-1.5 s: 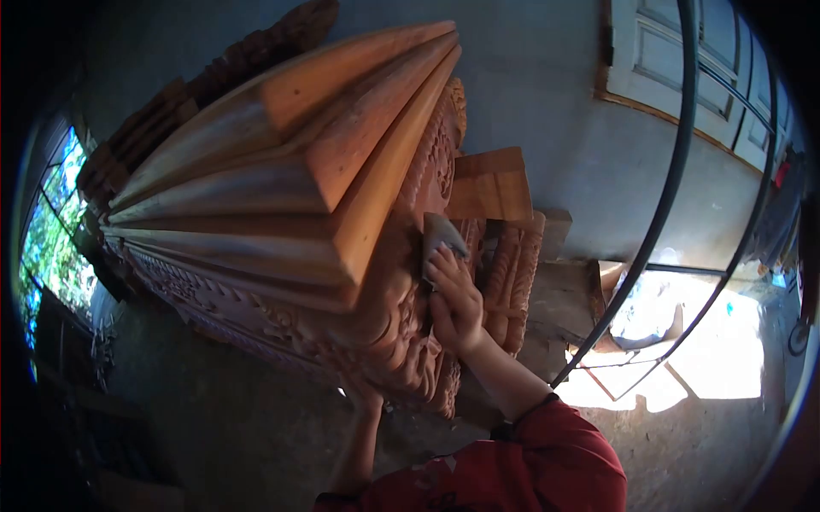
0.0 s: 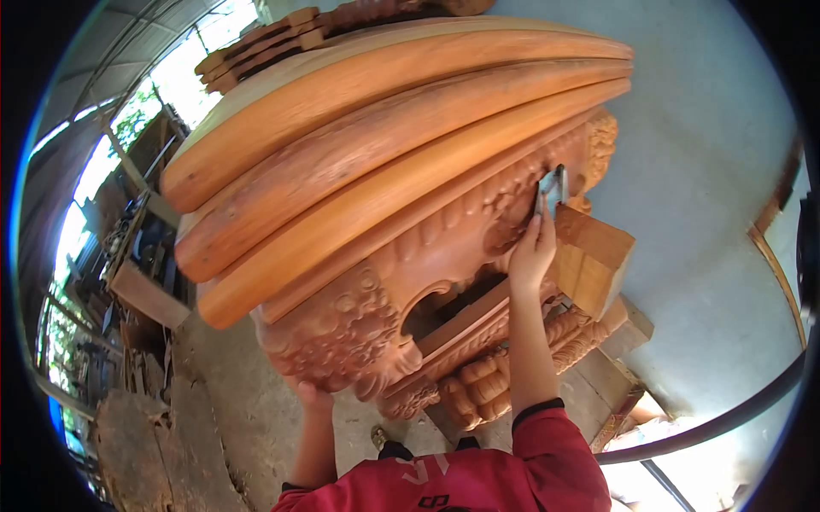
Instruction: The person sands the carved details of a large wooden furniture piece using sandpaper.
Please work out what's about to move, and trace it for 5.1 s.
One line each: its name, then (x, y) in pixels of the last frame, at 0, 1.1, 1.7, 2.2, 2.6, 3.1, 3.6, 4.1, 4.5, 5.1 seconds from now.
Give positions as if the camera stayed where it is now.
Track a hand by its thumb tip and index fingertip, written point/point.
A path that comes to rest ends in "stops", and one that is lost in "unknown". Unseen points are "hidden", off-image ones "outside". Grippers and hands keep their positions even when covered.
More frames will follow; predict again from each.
folded blue-grey sandpaper: (551, 192) (524, 228) (513, 217) (510, 219) (514, 222) (535, 317) (517, 354) (508, 358) (490, 380) (446, 465)
left hand: (300, 389)/(277, 338) (295, 391)/(281, 334) (286, 391)/(286, 338) (288, 388)/(278, 335) (285, 383)/(276, 334) (274, 382)/(272, 336) (274, 383)/(282, 335) (279, 389)/(272, 345) (448, 441)/(431, 401) (431, 469)/(438, 457)
right hand: (526, 223)/(526, 201) (515, 257)/(516, 236) (513, 246)/(515, 223) (518, 243)/(516, 222) (520, 252)/(522, 231) (533, 338)/(535, 325) (507, 379)/(507, 360) (509, 385)/(505, 365) (496, 404)/(488, 393) (444, 479)/(446, 466)

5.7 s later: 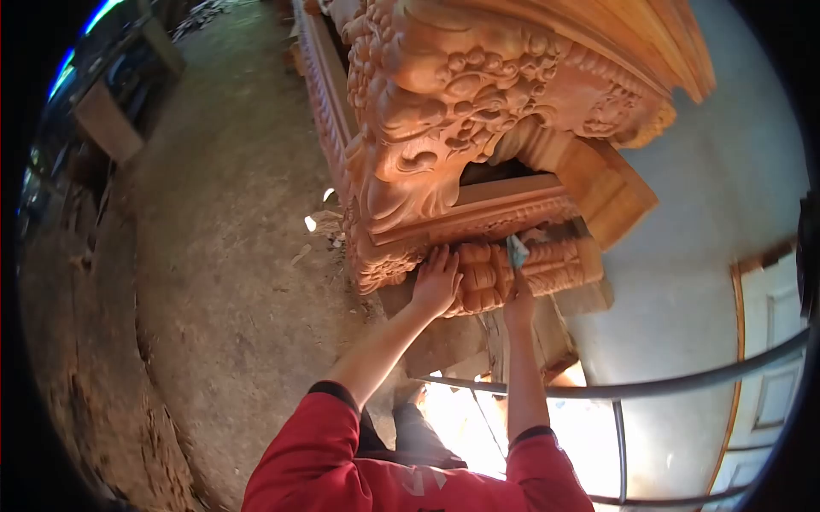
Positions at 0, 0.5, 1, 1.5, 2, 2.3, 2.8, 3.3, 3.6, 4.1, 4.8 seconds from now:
folded blue-grey sandpaper: (516, 252) (506, 264) (501, 275) (506, 295) (517, 288) (555, 276) (566, 278) (551, 271) (535, 271) (535, 261) (583, 264)
left hand: (456, 279)/(455, 255) (457, 272)/(460, 258) (456, 275)/(463, 267) (457, 275)/(465, 268) (460, 276)/(455, 251) (463, 275)/(458, 256) (462, 274)/(459, 260) stops
right hand: (509, 287)/(510, 271) (502, 290)/(504, 279) (499, 295)/(504, 282) (500, 313)/(504, 298) (517, 309)/(517, 293) (549, 291)/(554, 276) (549, 291)/(560, 279) (538, 289)/(546, 275) (532, 291)/(538, 275) (535, 277)/(541, 264) (565, 263)/(574, 253)

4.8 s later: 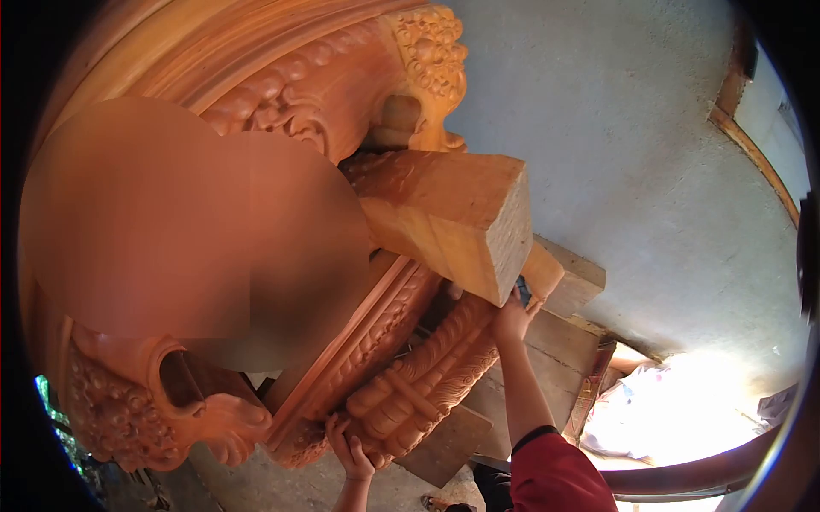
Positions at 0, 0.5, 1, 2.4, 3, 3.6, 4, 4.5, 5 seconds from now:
folded blue-grey sandpaper: (521, 289) (548, 257) (532, 254) (485, 343) (479, 343) (476, 307) (481, 307) (407, 384) (411, 402)
left hand: (355, 438)/(349, 424) (355, 438)/(349, 423) (386, 443)/(358, 426) (352, 439)/(350, 425) stops
right hand: (497, 307)/(501, 286) (537, 278)/(543, 257) (523, 270)/(518, 255) (492, 369)/(484, 347) (482, 370)/(476, 350) (477, 336)/(476, 315) (476, 338)/(475, 315) (411, 406)/(407, 387) (420, 423)/(411, 404)

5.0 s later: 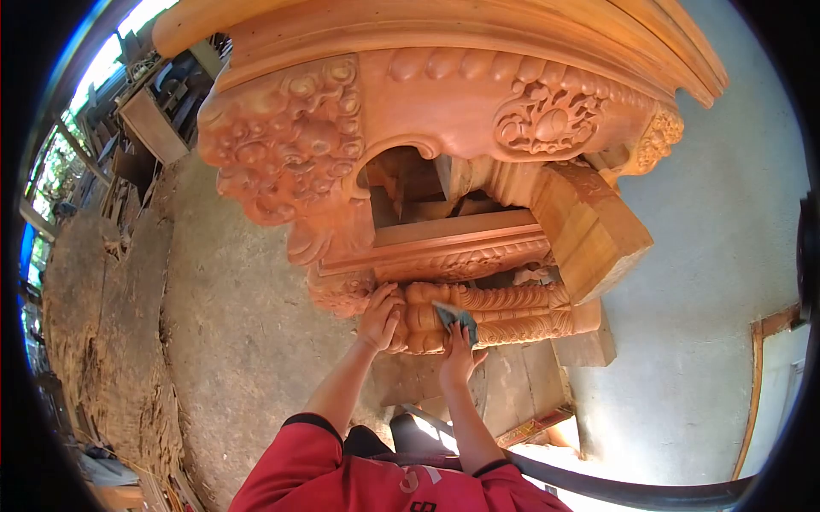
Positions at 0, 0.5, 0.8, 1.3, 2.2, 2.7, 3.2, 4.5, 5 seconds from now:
folded blue-grey sandpaper: (456, 321) (501, 258) (444, 221) (493, 214) (521, 224) (504, 217) (450, 234) (620, 275) (623, 273)
left hand: (398, 313)/(401, 303) (389, 310)/(377, 287) (344, 275)/(296, 261) (355, 262)/(321, 255) stops
right hand: (449, 340)/(454, 323) (491, 285)/(496, 265) (455, 248)/(446, 228) (492, 245)/(486, 222) (528, 248)/(533, 228) (505, 245)/(503, 224) (468, 258)/(461, 239) (604, 294)/(612, 286) (604, 282)/(621, 268)

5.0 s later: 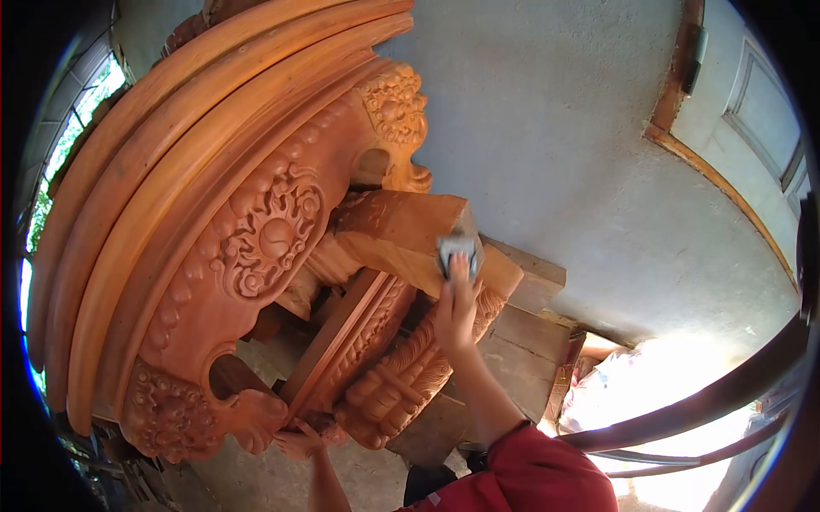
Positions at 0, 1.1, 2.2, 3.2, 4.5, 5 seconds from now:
folded blue-grey sandpaper: (459, 256) (470, 229) (476, 184) (489, 231) (495, 276) (483, 222)
left hand: (294, 417)/(272, 430) (418, 294)/(393, 238) (434, 263)/(428, 197) (434, 261)/(426, 197) (434, 261)/(422, 198) (419, 258)/(403, 193)
right hand: (449, 282)/(453, 255) (462, 255)/(468, 231) (484, 208)/(473, 223) (488, 246)/(482, 252) (490, 281)/(477, 276) (473, 258)/(479, 245)

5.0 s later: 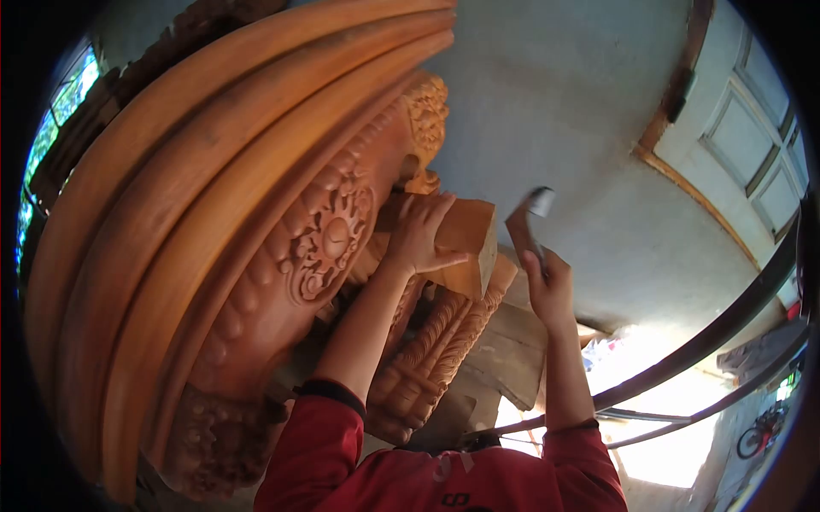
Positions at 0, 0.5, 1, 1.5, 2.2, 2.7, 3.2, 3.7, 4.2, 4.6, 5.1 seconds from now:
folded blue-grey sandpaper: (529, 225) (428, 194) (427, 192) (444, 196) (445, 221) (433, 211) (433, 209) (446, 232) (420, 226) (408, 208) (417, 202)
left hand: (460, 256)/(447, 198) (429, 251)/(405, 214) (429, 254)/(404, 216) (430, 253)/(404, 214) (432, 253)/(404, 215) (429, 255)/(404, 217) (428, 254)/(405, 220) (434, 263)/(428, 245) (426, 244)/(423, 219) (423, 218)/(421, 219) (420, 207)/(419, 213)
right hand: (524, 254)/(523, 244) (449, 209)/(459, 201) (442, 206)/(451, 203) (445, 217)/(451, 209) (448, 237)/(452, 226) (437, 233)/(441, 218) (436, 233)/(441, 222) (465, 243)/(461, 219) (467, 232)/(466, 221) stops

